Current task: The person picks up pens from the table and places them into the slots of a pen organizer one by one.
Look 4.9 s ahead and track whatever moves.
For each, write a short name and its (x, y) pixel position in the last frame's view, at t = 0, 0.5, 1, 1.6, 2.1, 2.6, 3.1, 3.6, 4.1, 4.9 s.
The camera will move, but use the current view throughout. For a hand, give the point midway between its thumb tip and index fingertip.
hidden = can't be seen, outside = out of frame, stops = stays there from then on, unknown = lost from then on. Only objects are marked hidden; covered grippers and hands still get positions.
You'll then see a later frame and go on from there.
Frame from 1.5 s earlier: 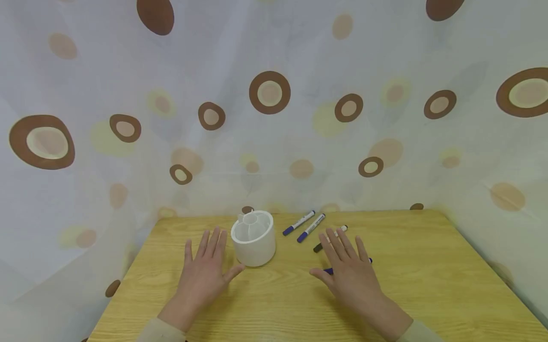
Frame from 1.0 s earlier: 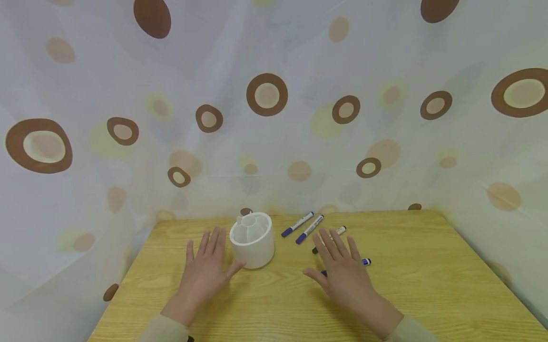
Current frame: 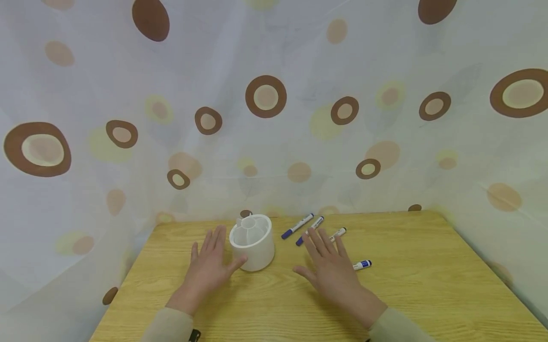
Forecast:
white round pen organizer: (252, 242) (252, 242) (252, 242) (253, 242) (256, 243) (262, 247) (269, 251) (277, 257) (279, 259) (280, 261)
left hand: (242, 237) (245, 235) (249, 234) (251, 233) (253, 234) (260, 236) (266, 238) (273, 241) (278, 243) (278, 244)
right hand: (304, 246) (296, 243) (288, 240) (278, 238) (279, 238) (285, 241) (294, 246) (301, 251) (304, 253) (307, 255)

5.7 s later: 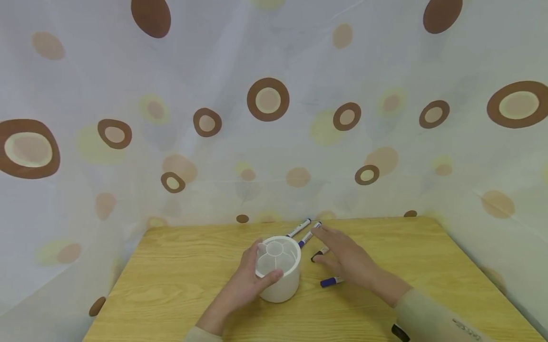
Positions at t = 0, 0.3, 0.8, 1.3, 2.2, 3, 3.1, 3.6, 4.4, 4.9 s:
blue-capped white marker: (297, 230) (297, 230) (297, 230) (297, 230) (300, 233) (310, 240) (310, 239) (310, 236) (312, 219) (307, 223)
right hand: (317, 241) (317, 230) (313, 222) (310, 221) (316, 228) (323, 235) (323, 235) (325, 234) (329, 218) (324, 219)

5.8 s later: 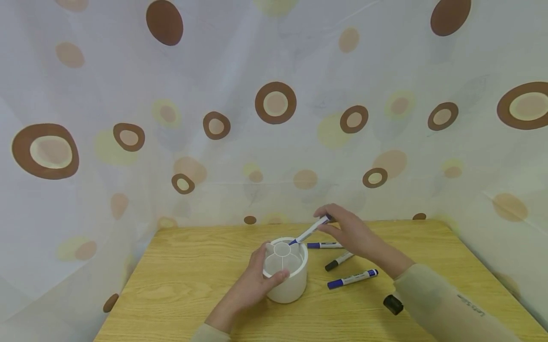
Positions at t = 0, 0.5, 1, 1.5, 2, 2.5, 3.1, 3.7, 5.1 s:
blue-capped white marker: (308, 232) (303, 233) (297, 243) stops
right hand: (321, 222) (313, 220) (315, 220) (330, 220) (342, 226) (347, 232) (350, 236) (349, 242) (352, 238)

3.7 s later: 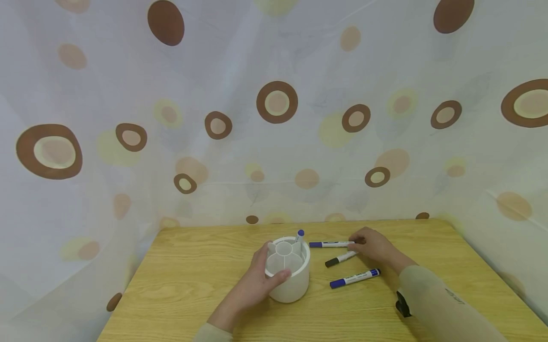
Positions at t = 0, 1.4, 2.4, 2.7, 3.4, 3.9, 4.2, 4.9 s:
blue-capped white marker: (333, 244) (335, 241) (338, 234) (337, 233) (342, 233) (329, 246) (323, 250) (305, 253)
right hand: (351, 242) (354, 238) (355, 227) (355, 227) (361, 220) (345, 227) (337, 227) (330, 224)

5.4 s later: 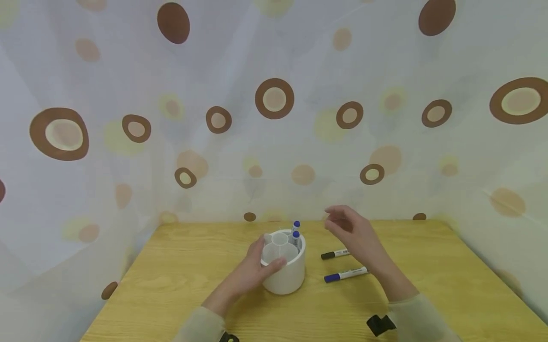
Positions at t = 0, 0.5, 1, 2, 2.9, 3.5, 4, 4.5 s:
black-capped white marker: (342, 253) (342, 253) (342, 253) (342, 253) (342, 253) (345, 252) (346, 249) (349, 233)
right hand: (329, 215) (348, 222) (356, 226) (362, 240) (363, 245) (364, 248) (365, 245) (369, 226)

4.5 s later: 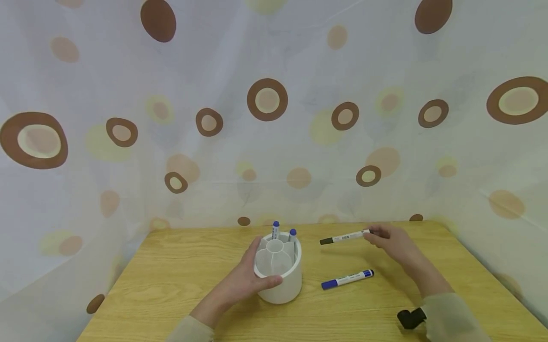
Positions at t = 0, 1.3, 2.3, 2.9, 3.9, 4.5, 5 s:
black-capped white marker: (346, 237) (325, 223) (310, 241) (307, 240) (295, 247) stops
right hand: (366, 229) (351, 214) (328, 227) (324, 222) (321, 222) (322, 223) (335, 231)

